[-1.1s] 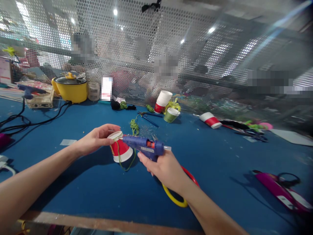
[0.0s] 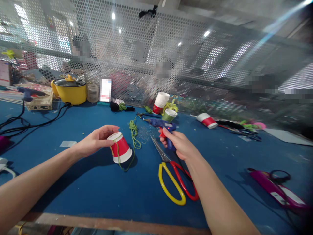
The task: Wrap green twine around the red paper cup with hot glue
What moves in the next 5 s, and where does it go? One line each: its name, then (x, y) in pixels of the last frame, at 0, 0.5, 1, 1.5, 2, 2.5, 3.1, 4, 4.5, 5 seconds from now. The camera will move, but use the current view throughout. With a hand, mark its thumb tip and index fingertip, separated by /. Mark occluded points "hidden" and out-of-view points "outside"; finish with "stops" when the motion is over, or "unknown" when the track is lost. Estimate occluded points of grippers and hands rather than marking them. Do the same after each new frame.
red and white paper cup: (120, 148) (120, 148) (120, 149) (116, 149) (119, 159) (118, 162) stops
blue hot glue gun: (163, 126) (162, 132) stops
large scissors with red and yellow handles: (169, 167) (169, 167) (174, 178) (182, 174) stops
left hand: (116, 141)/(119, 131) (116, 142)/(119, 131) (115, 142)/(119, 131) (118, 145)/(120, 130) (116, 151)/(123, 136) (117, 153)/(124, 139) (115, 153)/(124, 140) (116, 153)/(126, 137) (121, 156)/(126, 139) (121, 152)/(126, 138)
right hand: (159, 127)/(161, 136) (161, 132)/(165, 140) (159, 159)/(158, 157) (119, 153)/(123, 155) (130, 146)/(130, 150) (130, 146)/(131, 152) (129, 146)/(130, 152) (128, 148)/(132, 152) (129, 149)/(131, 153) (127, 151)/(129, 156)

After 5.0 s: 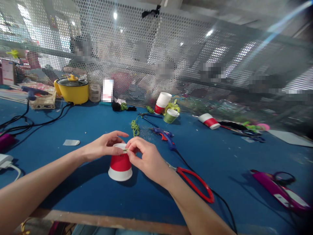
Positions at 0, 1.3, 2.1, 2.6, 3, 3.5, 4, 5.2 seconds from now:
red and white paper cup: (120, 163) (121, 166) (123, 160) (125, 151) stops
blue hot glue gun: (165, 134) (165, 134) (164, 134) (172, 123) (158, 144) (152, 151) (152, 151) (153, 144)
left hand: (124, 152)/(128, 137) (124, 154)/(128, 140) (123, 148)/(124, 123) (122, 146)/(125, 125) (121, 143)/(124, 126) stops
right hand: (130, 151)/(132, 156) (134, 123)/(130, 126) (166, 138)/(170, 142) (166, 132)/(166, 131) (151, 152)/(154, 160) (145, 156)/(149, 160) (145, 156)/(148, 159) (147, 151)/(149, 158)

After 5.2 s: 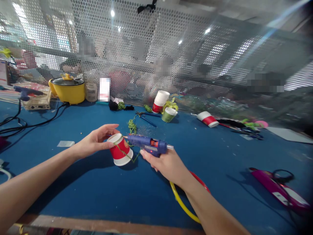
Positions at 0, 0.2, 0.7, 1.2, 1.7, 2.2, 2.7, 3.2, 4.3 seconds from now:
blue hot glue gun: (148, 144) (149, 148) (149, 147) (145, 151) (148, 146) (148, 142) (156, 135) (161, 129) hidden
right hand: (143, 151)/(145, 158) (142, 154)/(145, 161) (142, 153)/(144, 159) (138, 156)/(142, 161) (142, 152)/(144, 160) (141, 149)/(145, 157) (147, 145)/(147, 147) (160, 131)/(156, 137) unknown

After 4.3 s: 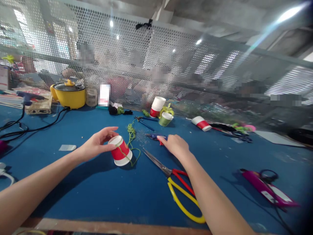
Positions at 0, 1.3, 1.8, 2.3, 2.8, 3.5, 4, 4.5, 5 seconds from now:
red and white paper cup: (120, 151) (122, 160) (122, 161) (120, 162) (119, 162) stops
left hand: (116, 145)/(119, 129) (118, 154)/(124, 138) (118, 154)/(124, 139) (117, 157)/(125, 140) (115, 159)/(125, 141) (118, 159)/(125, 141) (121, 160)/(125, 138) (121, 163)/(123, 139) (122, 159)/(124, 136)

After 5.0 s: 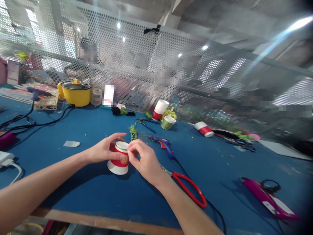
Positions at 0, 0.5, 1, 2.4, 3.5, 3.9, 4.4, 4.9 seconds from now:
left hand: (124, 158)/(127, 136) (125, 156)/(127, 135) (125, 155)/(127, 137) (125, 155)/(127, 136) (123, 149)/(126, 134) stops
right hand: (131, 150)/(131, 156) (130, 150)/(130, 155) (132, 150)/(131, 155) (130, 150)/(131, 148) (143, 141)/(149, 149) (141, 145)/(145, 148) (137, 148)/(139, 145) (141, 150)/(144, 148)

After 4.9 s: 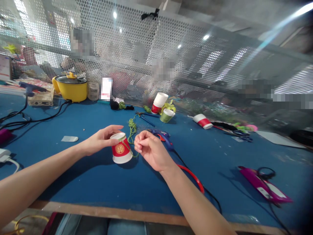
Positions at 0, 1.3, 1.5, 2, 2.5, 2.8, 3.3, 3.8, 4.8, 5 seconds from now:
red and white paper cup: (121, 148) (121, 148) (121, 148) (121, 148) (122, 149) (120, 143) (118, 140) (123, 148) (126, 149) (126, 149)
blue hot glue gun: (163, 135) (163, 135) (163, 135) (163, 135) (163, 135) (163, 135) (163, 135) (163, 135) (161, 134) (161, 127)
left hand: (121, 140)/(124, 128) (120, 141)/(124, 128) (120, 140)/(124, 128) (120, 141)/(123, 128) (122, 143)/(125, 129) (119, 135)/(120, 124) (117, 132)/(118, 122) (121, 142)/(124, 129) (119, 146)/(124, 132) (118, 146)/(124, 132)
right hand: (140, 143)/(143, 140) (132, 141)/(138, 140) (131, 146)/(130, 151) (128, 145)/(133, 146) (128, 142)/(131, 148) (140, 134)/(143, 137) (135, 144)/(143, 158) (130, 147)/(131, 146) (163, 141)/(164, 139) (163, 136)/(162, 132)

